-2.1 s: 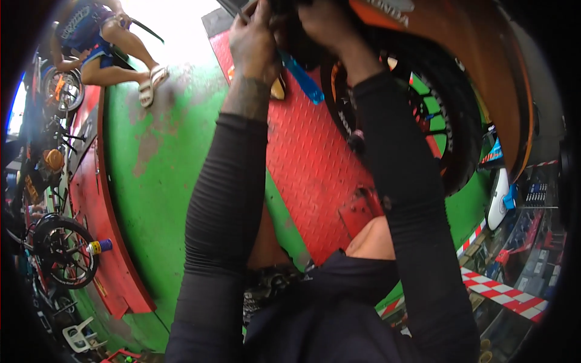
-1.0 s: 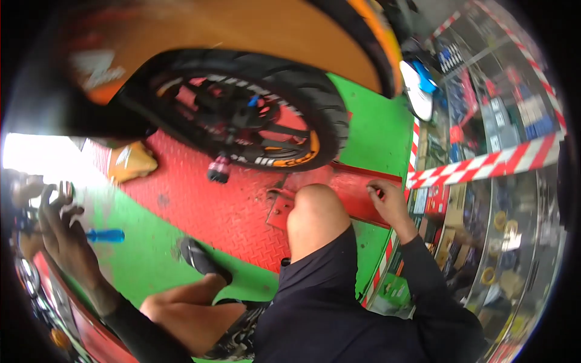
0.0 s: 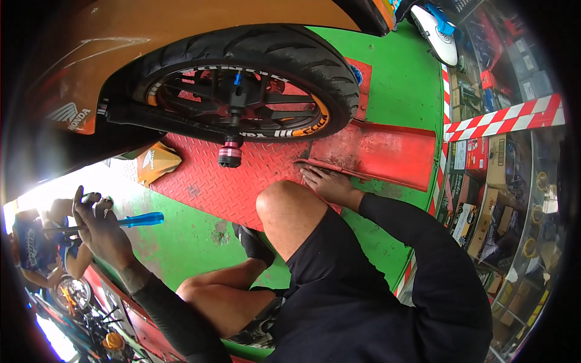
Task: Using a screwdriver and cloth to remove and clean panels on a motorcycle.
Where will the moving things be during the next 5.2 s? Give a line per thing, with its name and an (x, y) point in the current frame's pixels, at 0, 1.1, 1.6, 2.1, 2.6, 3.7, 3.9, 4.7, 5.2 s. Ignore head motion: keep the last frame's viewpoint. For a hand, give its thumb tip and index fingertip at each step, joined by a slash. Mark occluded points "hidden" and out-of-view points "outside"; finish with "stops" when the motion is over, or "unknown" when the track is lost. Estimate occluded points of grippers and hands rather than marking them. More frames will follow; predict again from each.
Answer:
blue-handled screwdriver: (118, 223) (123, 248) (121, 253) (116, 235) (114, 242) (200, 273) (197, 268) (84, 285) (63, 192)
left hand: (82, 206)/(81, 188) (83, 233)/(85, 216) (89, 232)/(94, 215) (97, 214)/(103, 197) (92, 220)/(97, 203) (162, 253)/(169, 245) (178, 277)/(182, 267) (89, 310)/(86, 300) (53, 208)/(52, 195)
right hand: (314, 189)/(306, 175) (319, 183)/(316, 179) (299, 178)/(299, 172) (301, 167)/(304, 161) (331, 154)/(330, 149) (222, 288)/(220, 274) (212, 296)/(216, 285) (71, 234)/(80, 236) (75, 165)/(83, 168)

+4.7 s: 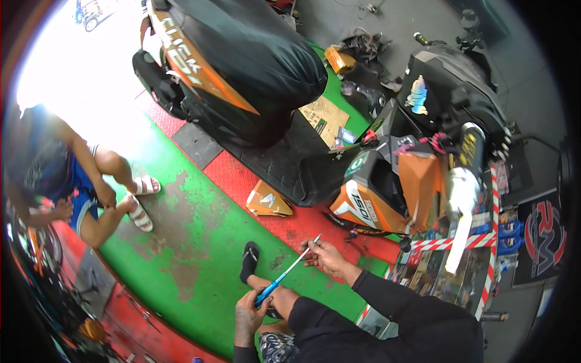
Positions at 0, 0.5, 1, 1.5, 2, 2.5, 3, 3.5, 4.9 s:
blue-handled screwdriver: (281, 277) (273, 200) (277, 193) (279, 191) (282, 191) (285, 186) stops
left hand: (271, 298)/(264, 290) (249, 202)/(252, 191) (260, 185)/(267, 178) (262, 183)/(269, 177) (263, 182)/(271, 176) (276, 173)/(283, 169) (269, 173)/(266, 178) (275, 169)/(275, 164) (272, 169)/(269, 171)
right hand: (310, 240)/(302, 243) (310, 199)/(302, 200) (304, 205)/(299, 205) (306, 203)/(302, 203) (306, 203)/(303, 202) (310, 202)/(305, 198) (306, 201)/(302, 196) (304, 201)/(301, 195) (303, 196)/(298, 192)

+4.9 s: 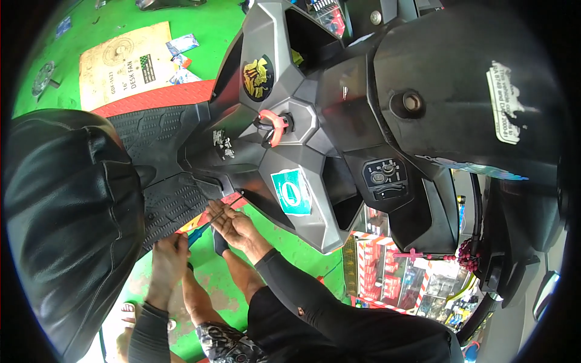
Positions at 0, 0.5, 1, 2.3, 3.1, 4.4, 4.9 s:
blue-handled screwdriver: (205, 227) (208, 227) (207, 226) (199, 226) (204, 228) (202, 234) (190, 200)
left hand: (187, 241)/(184, 240) (188, 243)/(182, 236) (192, 245)/(183, 246) (189, 235)/(175, 224) (195, 228)/(180, 213) (215, 223)/(211, 213) (199, 226)/(197, 222)
right hand: (227, 203)/(216, 201) (224, 206)/(216, 204) (224, 209)/(217, 209) (228, 207)/(234, 200) (243, 191)/(246, 187) (241, 196)/(243, 193) (235, 198)/(238, 194)

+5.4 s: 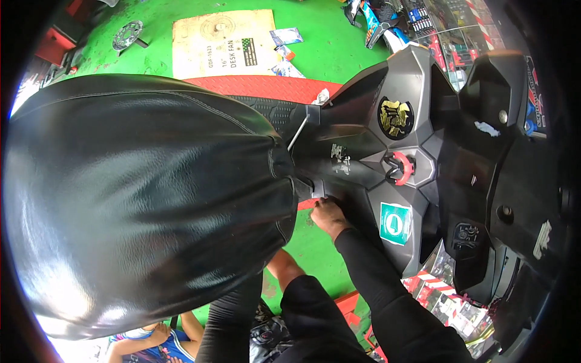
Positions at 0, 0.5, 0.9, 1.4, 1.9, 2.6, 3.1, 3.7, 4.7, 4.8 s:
blue-handled screwdriver: (281, 161) (282, 122) (281, 124) (269, 108) (272, 108) (268, 103) (270, 94) (273, 93) (268, 87) (267, 88)
left hand: (282, 167)/(280, 157) (278, 145)/(276, 133) (264, 141)/(253, 123) (214, 106)/(232, 104) (222, 101)/(239, 105) (230, 86)/(243, 82) (221, 91)/(232, 79) (257, 85)/(236, 73) (253, 81)/(231, 68) (256, 82)/(234, 69)
right hand: (315, 212)/(318, 205) (293, 140)/(281, 143) (307, 101)/(297, 109) (311, 98)/(300, 97) (317, 100)/(304, 96) (314, 101)/(307, 95) (304, 101)/(295, 92) (311, 93)/(298, 95) (302, 114)/(295, 104) (304, 107)/(297, 96)

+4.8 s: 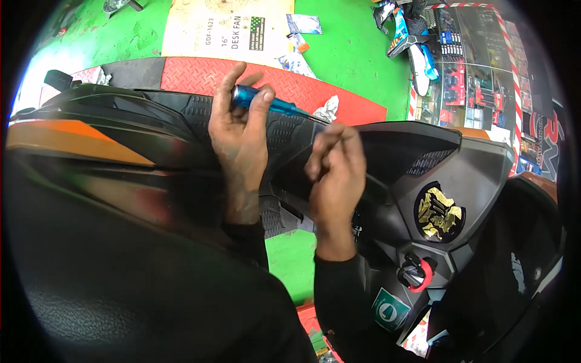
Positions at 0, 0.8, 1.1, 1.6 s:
blue-handled screwdriver: (285, 107) (287, 109) (287, 109) (284, 120)
left hand: (269, 94)/(238, 63) (269, 105)/(245, 67) (277, 97)/(251, 73) (262, 107)/(243, 73)
right hand: (332, 148)/(325, 130) (355, 132)/(353, 122) (353, 127)/(351, 123) (351, 124)/(350, 123)

